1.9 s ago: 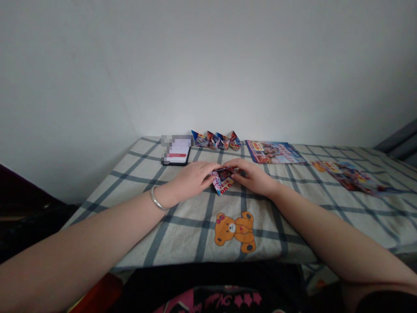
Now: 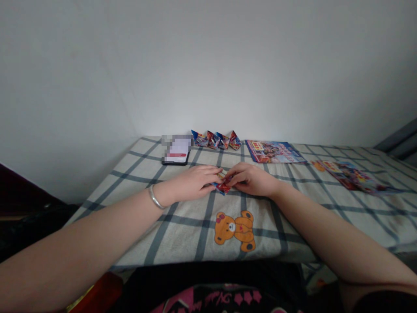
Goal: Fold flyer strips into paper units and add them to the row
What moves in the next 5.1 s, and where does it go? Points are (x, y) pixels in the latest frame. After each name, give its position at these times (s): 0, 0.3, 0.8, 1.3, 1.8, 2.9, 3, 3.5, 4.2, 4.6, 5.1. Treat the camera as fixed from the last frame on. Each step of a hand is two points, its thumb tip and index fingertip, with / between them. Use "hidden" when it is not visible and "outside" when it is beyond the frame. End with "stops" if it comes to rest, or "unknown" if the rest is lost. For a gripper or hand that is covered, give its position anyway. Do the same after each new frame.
colorful folded flyer paper: (222, 183) (223, 182) (224, 183) (222, 181) (223, 182) (225, 180) (224, 178) (224, 172) stops
left hand: (214, 187)/(221, 184) (216, 189)/(221, 184) (215, 189)/(221, 182) (216, 188)/(221, 179) (216, 191)/(221, 174) (217, 186)/(222, 173) (219, 184)/(221, 172) (216, 184)/(220, 173) (211, 191)/(219, 183) (214, 193)/(222, 175) (220, 191)/(220, 169)
right hand: (232, 185)/(226, 190) (233, 185)/(229, 190) (236, 183)/(230, 187) (231, 180)/(221, 176) (231, 182)/(224, 177) (236, 177)/(234, 179) (230, 183)/(228, 178) (233, 177)/(226, 174) stops

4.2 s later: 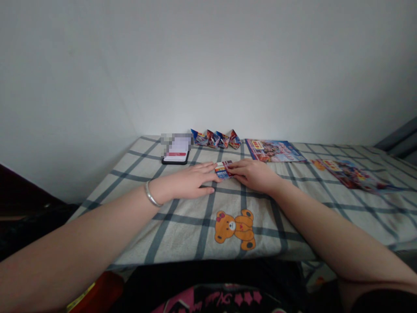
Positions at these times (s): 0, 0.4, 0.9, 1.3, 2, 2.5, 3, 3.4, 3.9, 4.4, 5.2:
colorful folded flyer paper: (223, 170) (224, 170) (224, 171) (224, 170) (224, 175) (223, 180) (222, 181) (224, 182) stops
left hand: (211, 190)/(220, 182) (214, 192)/(222, 174) (220, 190)/(220, 168) (215, 195)/(224, 179) (216, 184)/(217, 178) (218, 190)/(221, 179) (218, 183)/(218, 179) (216, 185)/(216, 183) (216, 183)/(212, 184) (216, 185)/(214, 186) (214, 183)/(210, 185)
right hand: (235, 176)/(226, 173) (235, 176)/(225, 173) (235, 176)/(226, 173) (236, 176)/(226, 173) (233, 188)/(229, 171) (232, 184)/(226, 178) (229, 186)/(224, 181) (235, 182)/(230, 184) (231, 186)/(229, 185) (230, 184)/(233, 188) (236, 182)/(236, 182)

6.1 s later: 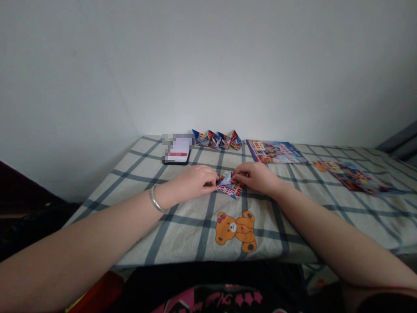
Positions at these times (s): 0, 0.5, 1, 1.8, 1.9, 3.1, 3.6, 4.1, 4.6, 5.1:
left hand: (217, 188)/(213, 190) (218, 186)/(214, 188) (218, 185)/(222, 181) (220, 185)/(224, 173) (220, 185)/(224, 173) (220, 183)/(223, 174) (219, 188)/(221, 182) (220, 184)/(225, 178) (217, 182)/(219, 181) (212, 185)/(215, 186)
right hand: (234, 176)/(234, 180) (232, 175)/(234, 176) (232, 174)/(234, 173) (227, 182)/(227, 178) (226, 181)/(227, 178) (226, 178)/(231, 180) (228, 177)/(228, 177) stops

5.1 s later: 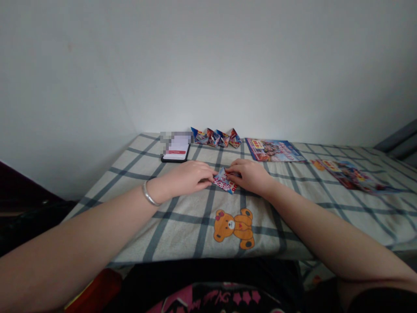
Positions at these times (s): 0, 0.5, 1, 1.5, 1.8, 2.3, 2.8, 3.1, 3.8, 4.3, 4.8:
left hand: (210, 183)/(214, 184) (209, 183)/(212, 189) (210, 182)/(214, 184) (213, 184)/(218, 182) (216, 185)/(216, 183) (217, 185)/(218, 181) (217, 192)/(219, 179) (217, 194)/(218, 180) (218, 194)/(222, 176) (218, 194)/(222, 176) (220, 191)/(226, 171)
right hand: (227, 176)/(225, 174) (227, 177)/(225, 174) (228, 177)/(225, 174) (228, 177)/(225, 176) (230, 179)/(222, 183) (233, 178)/(229, 182) (236, 178)/(234, 181) (235, 179)/(233, 181) (250, 176)/(245, 178) (244, 177)/(240, 180) (240, 177)/(239, 178)

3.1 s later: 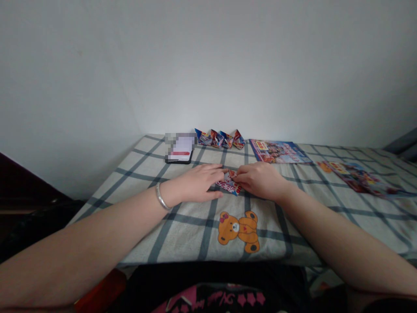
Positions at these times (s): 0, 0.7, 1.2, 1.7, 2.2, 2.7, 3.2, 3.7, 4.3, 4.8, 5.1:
colorful folded flyer paper: (229, 182) (231, 182) (230, 182) (230, 182) (227, 180) (224, 183) (225, 183) (225, 176) (228, 173) (229, 180) (229, 180)
left hand: (221, 196)/(222, 182) (222, 196)/(226, 178) (222, 196)/(226, 177) (224, 192)/(230, 172) (223, 190)/(225, 172) (221, 181)/(222, 169) (221, 183)/(223, 171) (219, 172)/(224, 162) (213, 170)/(221, 172) (216, 180)/(223, 183) (223, 194)/(229, 191)
right hand: (240, 181)/(237, 183) (255, 177)/(249, 180) (248, 178)/(245, 182) (245, 179)/(243, 179) (236, 185)/(230, 171) (233, 186)/(225, 173) (233, 186)/(228, 170) (234, 183)/(234, 180) (241, 173)/(237, 173) (239, 185)/(230, 182) (239, 187)/(230, 184)

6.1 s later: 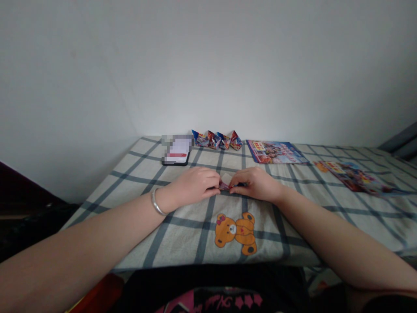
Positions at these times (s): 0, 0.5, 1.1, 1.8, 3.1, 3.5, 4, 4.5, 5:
left hand: (220, 192)/(217, 189) (219, 187)/(214, 189) (217, 189)/(212, 192) (220, 185)/(226, 177) (224, 182)/(224, 181) (225, 188)/(227, 187) (220, 188)/(225, 191) (211, 191)/(215, 196) (216, 193)/(220, 188)
right hand: (229, 192)/(230, 192) (233, 189)/(234, 186) (236, 184)/(237, 185) (235, 182)/(235, 180) (230, 179)/(231, 177) stops

